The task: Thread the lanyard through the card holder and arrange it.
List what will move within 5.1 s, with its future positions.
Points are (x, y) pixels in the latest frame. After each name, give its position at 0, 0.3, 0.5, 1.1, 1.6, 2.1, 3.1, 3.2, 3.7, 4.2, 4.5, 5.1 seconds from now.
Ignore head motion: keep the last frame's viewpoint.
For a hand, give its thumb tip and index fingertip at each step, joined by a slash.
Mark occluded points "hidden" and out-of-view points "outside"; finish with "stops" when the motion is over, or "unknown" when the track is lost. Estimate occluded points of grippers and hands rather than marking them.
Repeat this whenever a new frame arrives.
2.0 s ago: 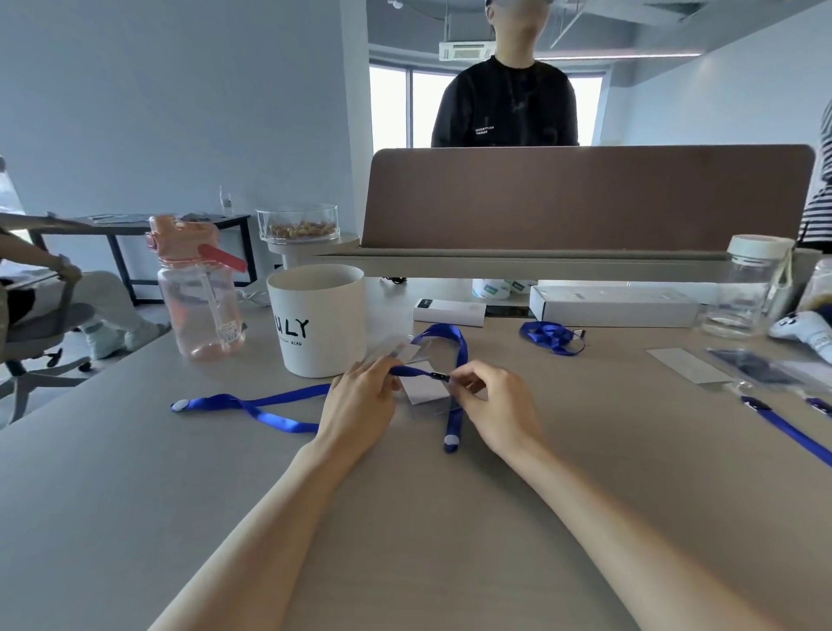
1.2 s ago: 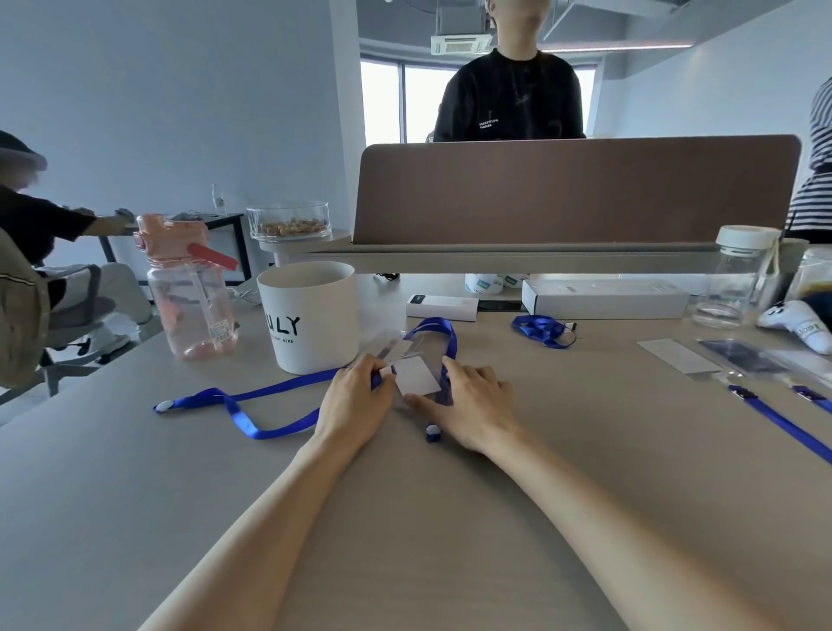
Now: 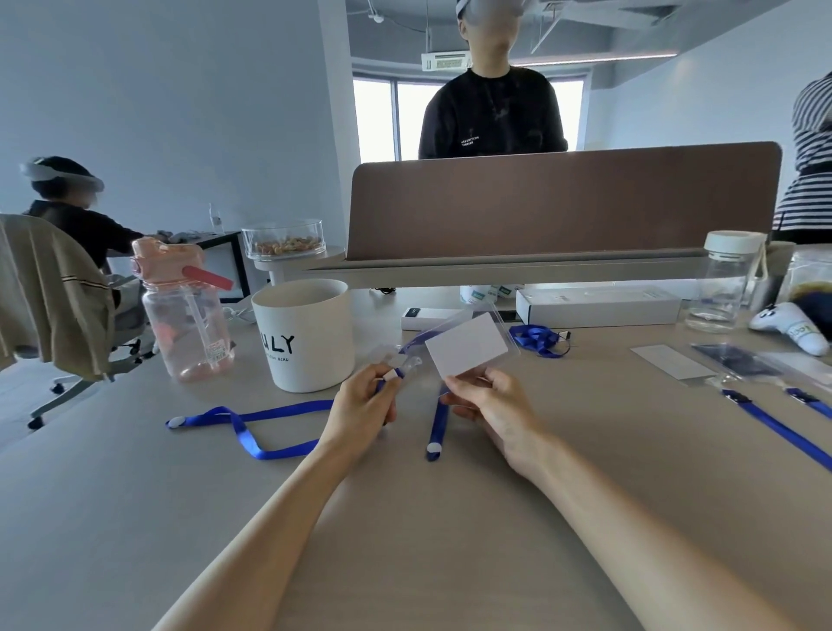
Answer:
clear card holder with blank white card: (468, 345) (473, 342) (475, 343) (442, 357) (440, 359) (445, 358) (448, 393) (430, 391) (421, 387) (423, 389) (449, 375) (435, 374)
left hand: (398, 375)/(404, 379) (399, 375)/(408, 380) (399, 375)/(409, 382) (413, 384)/(409, 402) (405, 379)/(405, 398) (398, 378)/(394, 372) (412, 389)/(402, 371) (410, 393)/(403, 373) stops
right hand: (444, 379)/(448, 374) (448, 376)/(452, 372) (449, 378)/(453, 372) (433, 394)/(434, 391) (430, 392)/(429, 397) (435, 389)/(430, 395) (451, 393)/(442, 383) (437, 401)/(426, 394) (429, 407)/(414, 395) (430, 409)/(412, 403) (424, 417)/(409, 410) (430, 406)/(411, 397)

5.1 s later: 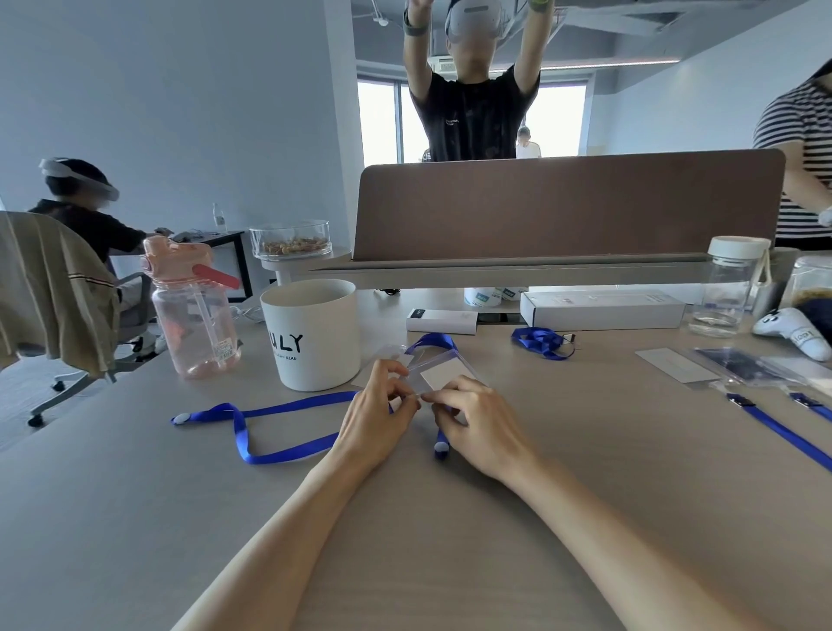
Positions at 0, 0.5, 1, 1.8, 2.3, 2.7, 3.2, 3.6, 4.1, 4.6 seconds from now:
blue lanyard: (299, 405) (298, 404) (300, 402) (298, 403) (402, 431) (586, 446) (632, 469) (648, 456) (667, 447) (670, 441)
clear card holder with blank white card: (443, 373) (448, 373) (454, 369) (440, 369) (587, 339) (668, 378) (629, 392) (630, 377) (626, 366) (633, 371)
left hand: (416, 395)/(406, 374) (417, 399)/(410, 371) (410, 394)/(410, 371) (433, 391)/(434, 357) (557, 372)/(559, 371) (660, 384)/(606, 341) (616, 378)/(611, 378) (633, 374)/(611, 360) (626, 363)/(607, 353) (620, 362)/(611, 354)
right hand: (437, 405)/(418, 396) (427, 412)/(413, 413) (427, 404)/(412, 399) (453, 381)/(455, 377) (605, 385)/(602, 375) (729, 437)/(718, 424) (748, 402)/(739, 389) (750, 396)/(724, 390) (776, 394)/(748, 378) (799, 393)/(783, 371)

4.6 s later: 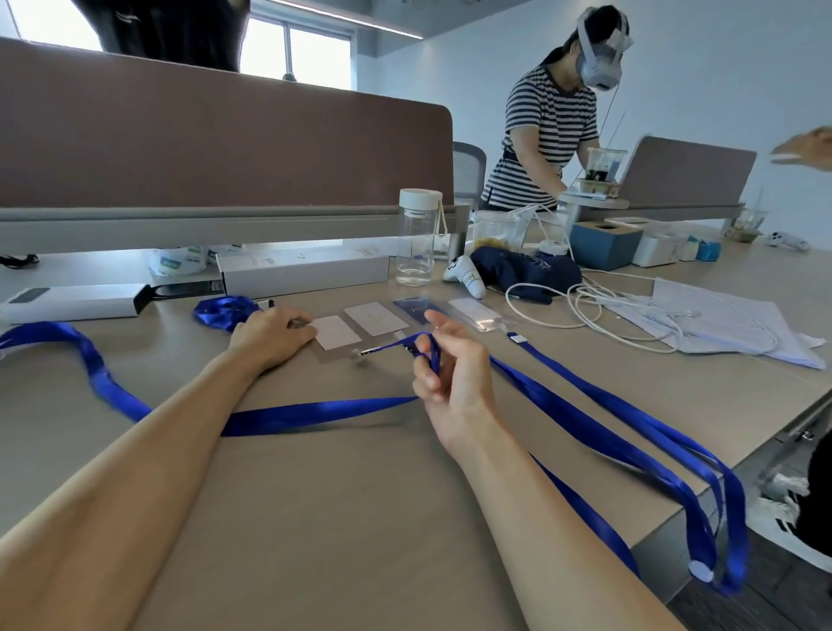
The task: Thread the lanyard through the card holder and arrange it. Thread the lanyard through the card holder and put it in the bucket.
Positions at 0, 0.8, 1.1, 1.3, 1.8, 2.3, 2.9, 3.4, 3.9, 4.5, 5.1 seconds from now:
blue lanyard: (331, 411) (388, 445) (415, 474) (416, 479) (475, 457) (388, 425) stops
clear card holder with blank white card: (334, 333) (329, 322) (320, 323) stops
blue lanyard: (88, 358) (88, 358) (88, 358) (88, 358) (88, 358) (88, 358) (88, 358) (101, 344) (99, 349) (102, 357) (99, 360)
clear card holder with printed card: outside outside outside outside outside outside outside outside outside (44, 450) (38, 444)
left hand: (314, 325)/(310, 318) (326, 328)/(310, 311) (317, 332)/(318, 326) (371, 371)/(391, 365) (371, 380)/(383, 369) (336, 427)/(342, 401) outside outside outside outside outside
right hand: (431, 337)/(418, 317) (430, 375)/(408, 364) (449, 398)/(429, 387) (450, 407)/(433, 386) (545, 481)/(523, 454) (420, 490)/(415, 486) (76, 434)/(109, 405) (57, 431)/(60, 429) (60, 430)/(55, 423) (52, 439)/(34, 383) (35, 431)/(36, 432)

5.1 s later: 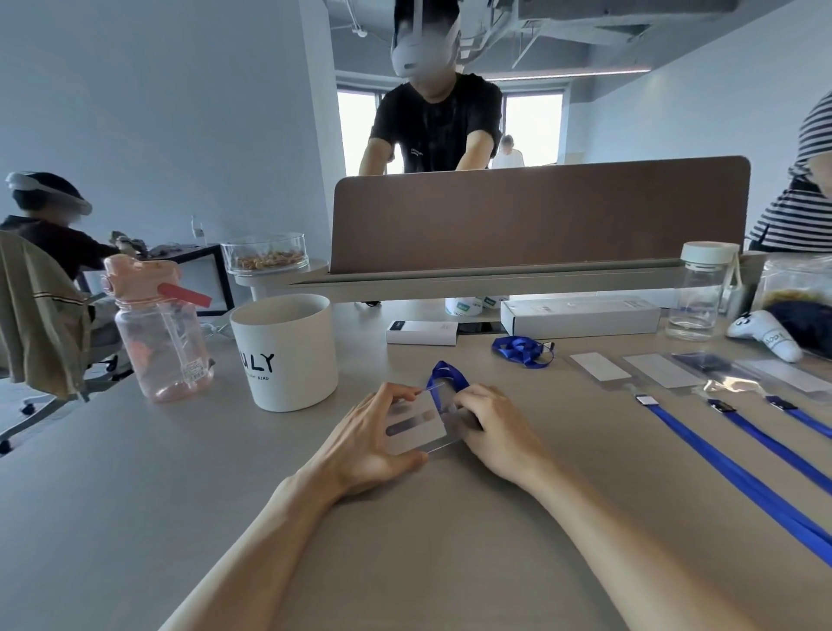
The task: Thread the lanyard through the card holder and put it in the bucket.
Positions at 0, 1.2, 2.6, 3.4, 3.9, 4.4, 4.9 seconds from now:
blue lanyard: (446, 375) (510, 405) (519, 418) (522, 409) (544, 425) (486, 446) (392, 440)
clear card holder with printed card: (419, 424) (398, 412) (406, 391) (412, 406) (429, 425) (409, 391) (409, 391)
left hand: (426, 456)/(415, 399) (392, 398)/(378, 381) (421, 417)/(412, 433) (410, 420)/(403, 408) (433, 440)/(422, 438) (465, 446)/(465, 417) (351, 397)/(377, 383)
right hand: (450, 416)/(449, 416) (432, 412)/(433, 431) (443, 420)/(429, 426) (440, 422)/(439, 422) (445, 399)/(450, 412) (464, 358)/(453, 365) (460, 391)/(448, 406)

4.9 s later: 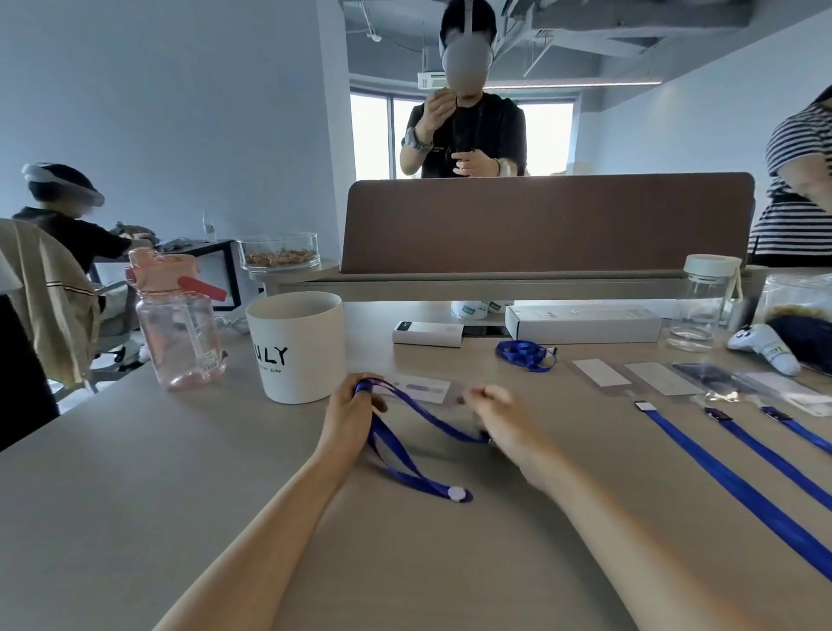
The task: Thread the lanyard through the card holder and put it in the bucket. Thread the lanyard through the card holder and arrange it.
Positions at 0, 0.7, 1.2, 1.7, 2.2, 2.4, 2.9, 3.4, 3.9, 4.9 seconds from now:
blue lanyard: (397, 436) (350, 314) (268, 260) (299, 311) stops
blue lanyard: (524, 354) (524, 354) (524, 354) (524, 354) (524, 354) (525, 354) (526, 387) (412, 437) (358, 422) (268, 415)
left hand: (360, 391)/(385, 379) (296, 325)/(322, 311) (239, 275)/(243, 263) (359, 313)/(374, 297) (515, 379)/(525, 367) (511, 360)/(512, 345) (515, 369)/(519, 377) (393, 410)/(409, 406) (301, 402)/(305, 369) (389, 418)/(401, 396)
right hand: (465, 389)/(453, 404) (383, 331)/(377, 338) (293, 274)/(277, 278) (417, 313)/(410, 313) (537, 386)/(540, 357) (537, 381)/(532, 372) (575, 395)/(567, 394) (458, 433)/(434, 428) (403, 395)/(404, 405) (418, 399)/(409, 409)

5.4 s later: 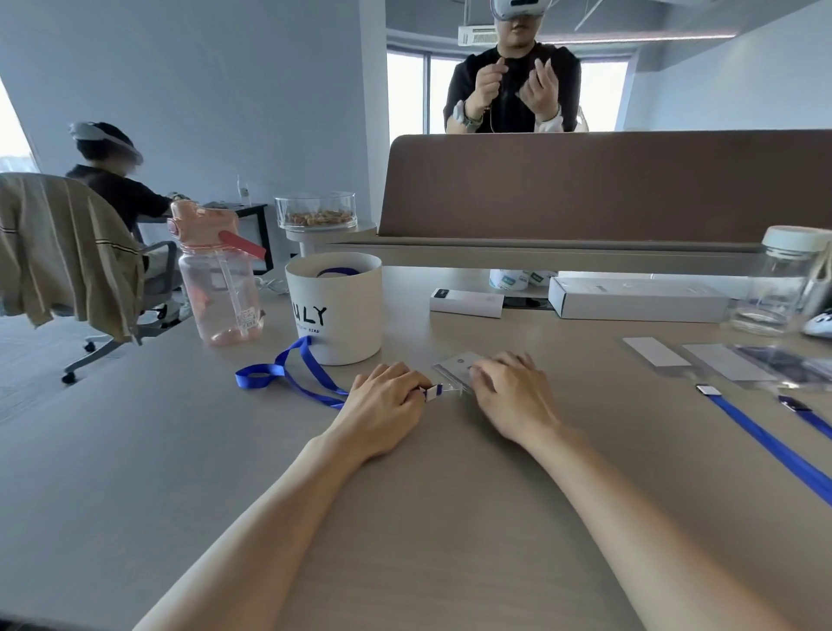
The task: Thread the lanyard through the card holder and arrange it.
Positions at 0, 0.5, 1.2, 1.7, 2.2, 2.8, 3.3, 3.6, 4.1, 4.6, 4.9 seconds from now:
clear card holder with printed card: (460, 370) (474, 395) (483, 393) (475, 326) (484, 317) (480, 319) (478, 367) (445, 373) (451, 359) (437, 358) (431, 356)
blue lanyard: (296, 371) (296, 372) (292, 372) (304, 376) (305, 377) (307, 378) stops
left hand: (415, 384)/(433, 383) (456, 401)/(448, 390) (417, 367)/(419, 376) (427, 366)/(435, 376) (420, 366)/(429, 373) (432, 357)/(435, 375) (444, 376)/(439, 388) (435, 377)/(438, 386) (439, 381)/(442, 385) (436, 383)/(439, 386) (432, 386)/(435, 390)
right hand: (476, 367)/(472, 362) (477, 416)/(489, 377) (472, 384)/(491, 390) (485, 330)/(486, 315) (495, 326)/(497, 308) (492, 329)/(494, 313) (491, 365)/(514, 342) (446, 372)/(451, 381) (449, 376)/(448, 385) (444, 378)/(444, 386) (440, 382)/(442, 390)

